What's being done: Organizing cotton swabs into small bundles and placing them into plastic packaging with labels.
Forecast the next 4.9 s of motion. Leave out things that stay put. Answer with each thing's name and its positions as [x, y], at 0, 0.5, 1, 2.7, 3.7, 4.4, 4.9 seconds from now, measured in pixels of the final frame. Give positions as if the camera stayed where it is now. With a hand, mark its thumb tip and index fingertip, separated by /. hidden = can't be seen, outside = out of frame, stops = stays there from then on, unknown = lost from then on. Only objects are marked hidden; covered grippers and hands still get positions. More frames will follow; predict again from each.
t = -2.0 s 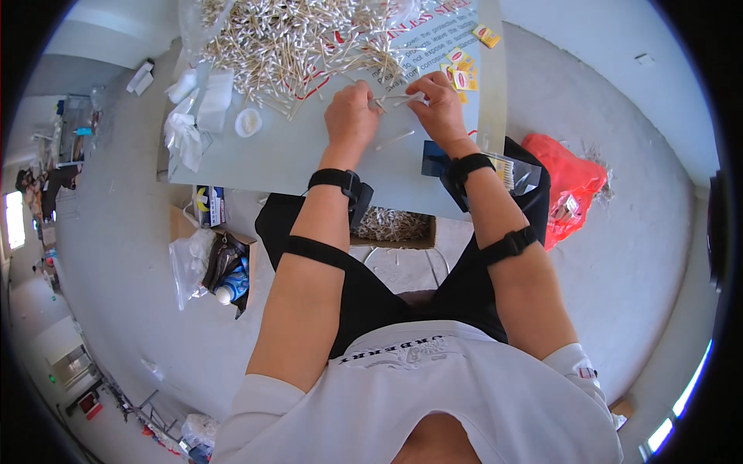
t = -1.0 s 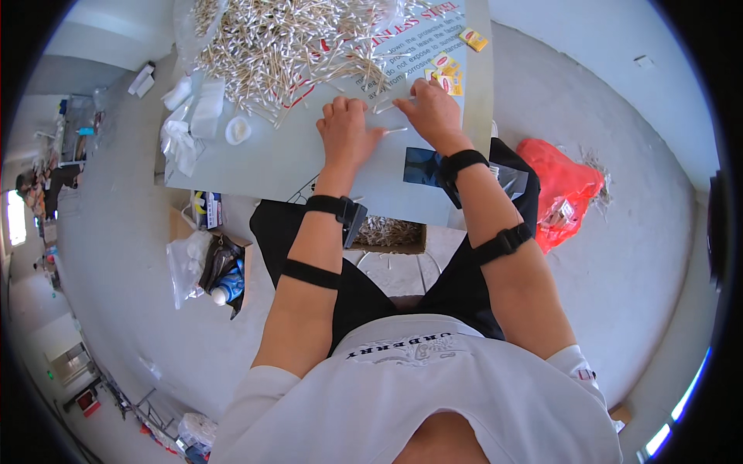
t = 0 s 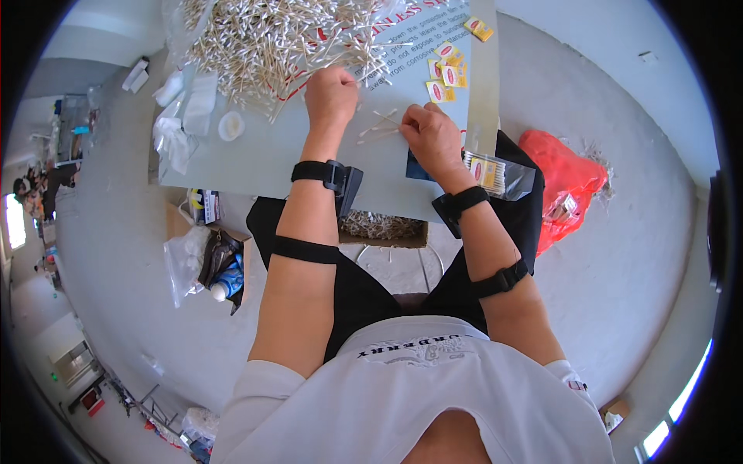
left hand: [354, 83]/[352, 85] [365, 185]/[360, 176] [365, 142]/[361, 131] [366, 88]/[371, 46] [375, 114]/[378, 91] [347, 84]/[363, 66] [346, 97]/[350, 87]
right hand: [406, 125]/[408, 126] [407, 120]/[406, 120] [398, 107]/[395, 105] [381, 84]/[397, 69] [408, 101]/[408, 88] [395, 75]/[397, 73] [396, 96]/[393, 93]

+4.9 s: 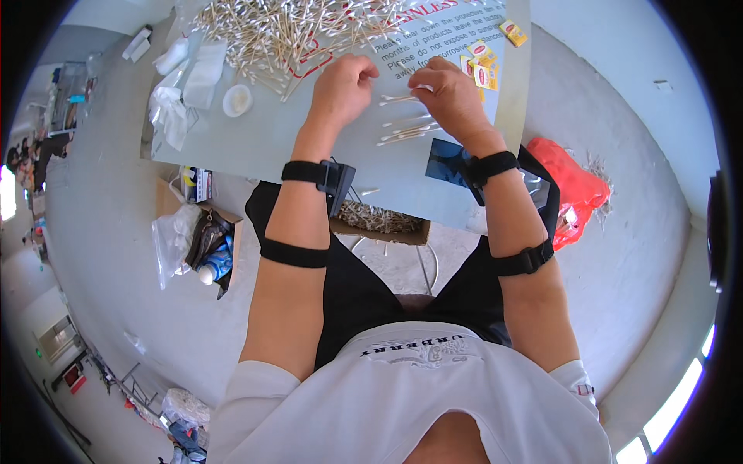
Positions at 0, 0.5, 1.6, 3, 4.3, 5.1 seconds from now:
left hand: [367, 82]/[374, 72] [377, 100]/[378, 94] [377, 88]/[372, 84] [326, 126]/[324, 131] [332, 61]/[329, 57] [364, 82]/[364, 76]
right hand: [422, 88]/[420, 85] [414, 90]/[414, 85] [417, 92]/[422, 88] [373, 110]/[373, 98] [412, 120]/[416, 115] [413, 121]/[415, 116]

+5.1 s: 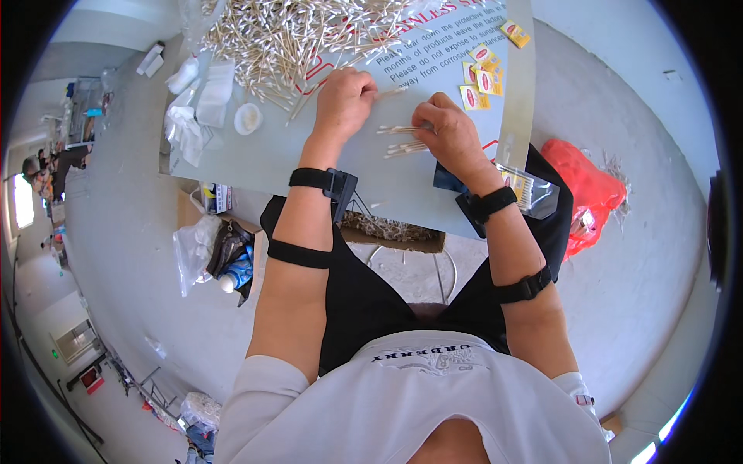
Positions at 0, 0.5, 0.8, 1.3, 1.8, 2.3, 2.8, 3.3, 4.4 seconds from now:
bundle of wooden cotton swabs: [404, 139] [423, 136] [429, 149] [415, 146] [418, 145] [433, 160] [430, 150] stops
left hand: [371, 95]/[371, 88] [406, 113]/[405, 107] [435, 171]/[422, 120] [381, 200]/[394, 186] [388, 121]/[379, 96] [442, 184]/[432, 134] [413, 133]/[393, 97] [429, 158]/[421, 112] [442, 176]/[430, 124]
right hand: [421, 131]/[422, 127] [450, 130]/[450, 121] [477, 144]/[476, 137] [472, 151]/[474, 142] [467, 129]/[461, 111] [488, 140]/[477, 120] [479, 132]/[474, 111] [454, 161]/[454, 142] [457, 154]/[456, 152]

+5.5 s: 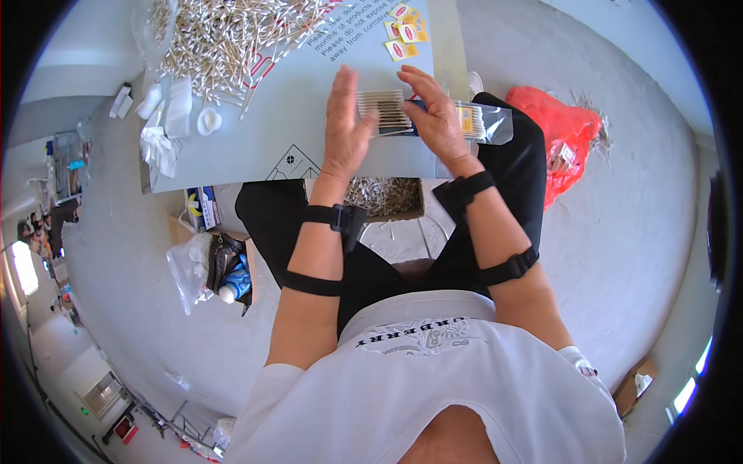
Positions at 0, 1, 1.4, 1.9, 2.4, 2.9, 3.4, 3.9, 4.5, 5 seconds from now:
bundle of wooden cotton swabs: [382, 113] [393, 110] [394, 114] [395, 112] [415, 112] [434, 114] [430, 113] [433, 118] [438, 116] [453, 119]
clear swab bag with yellow label: [477, 122] [477, 122] [477, 122] [477, 122] [465, 119] [463, 118] [461, 116] [462, 119] [460, 119] [467, 120]
left hand: [372, 104]/[351, 69] [401, 135]/[384, 90] unknown
right hand: [408, 97]/[409, 71] [414, 120]/[415, 116] [413, 125]/[418, 122] [412, 127]/[409, 96] [450, 126]/[465, 93] unknown

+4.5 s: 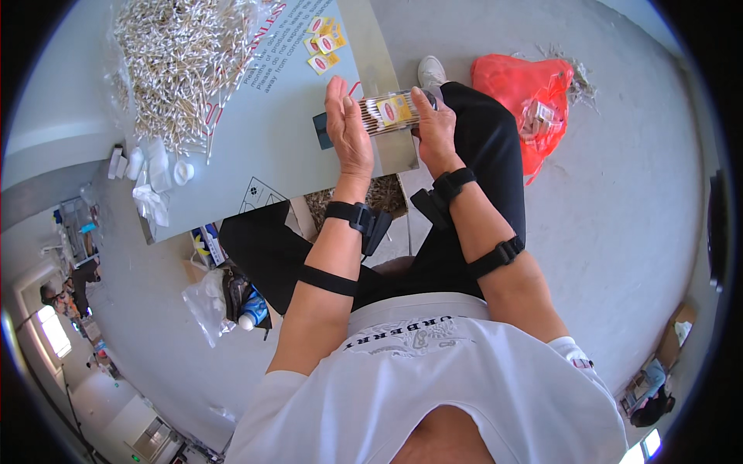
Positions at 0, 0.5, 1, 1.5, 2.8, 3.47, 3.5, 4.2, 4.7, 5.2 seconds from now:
bundle of wooden cotton swabs: [371, 115] [389, 112] hidden hidden hidden hidden hidden hidden hidden hidden
left hand: [347, 97]/[337, 77] [356, 93]/[353, 74] unknown
right hand: [413, 89]/[408, 94] [414, 87]/[408, 95] [415, 129]/[404, 88] [401, 130]/[391, 97] [411, 85]/[422, 104] [361, 114]/[361, 110] [351, 120]/[350, 115] [312, 133]/[307, 126] [309, 138]/[309, 131] [313, 136]/[311, 131]

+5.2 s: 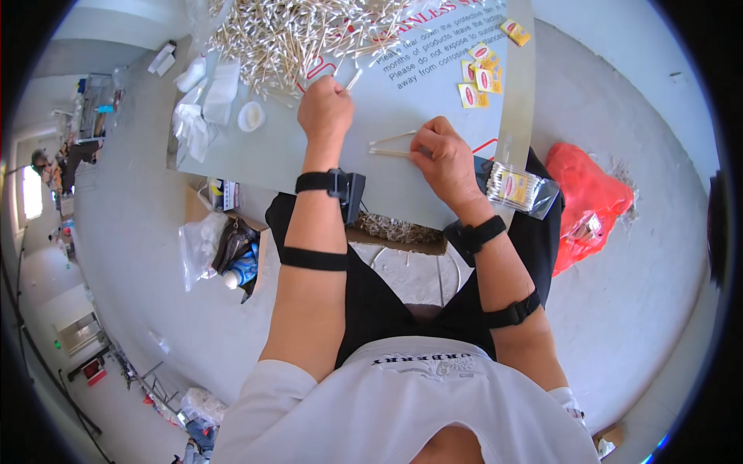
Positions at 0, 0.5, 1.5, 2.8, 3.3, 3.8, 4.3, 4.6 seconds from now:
small bunch of cotton swabs: [394, 146] [394, 144] [394, 143] [399, 137] [400, 143] [413, 149] [413, 156] [413, 156]
left hand: [343, 93]/[340, 94] [365, 113]/[360, 109] [374, 180]/[371, 176] [375, 119]/[382, 113] [370, 116]/[375, 99] [410, 154]/[399, 115] [370, 108]/[372, 67] [360, 83]/[367, 44]
right hand: [417, 156]/[419, 152] [415, 157]/[420, 151] [417, 159]/[421, 146] [415, 157]/[423, 115] [422, 128]/[419, 105] [456, 142]/[456, 120] [420, 97]/[428, 86] [394, 81]/[396, 73]

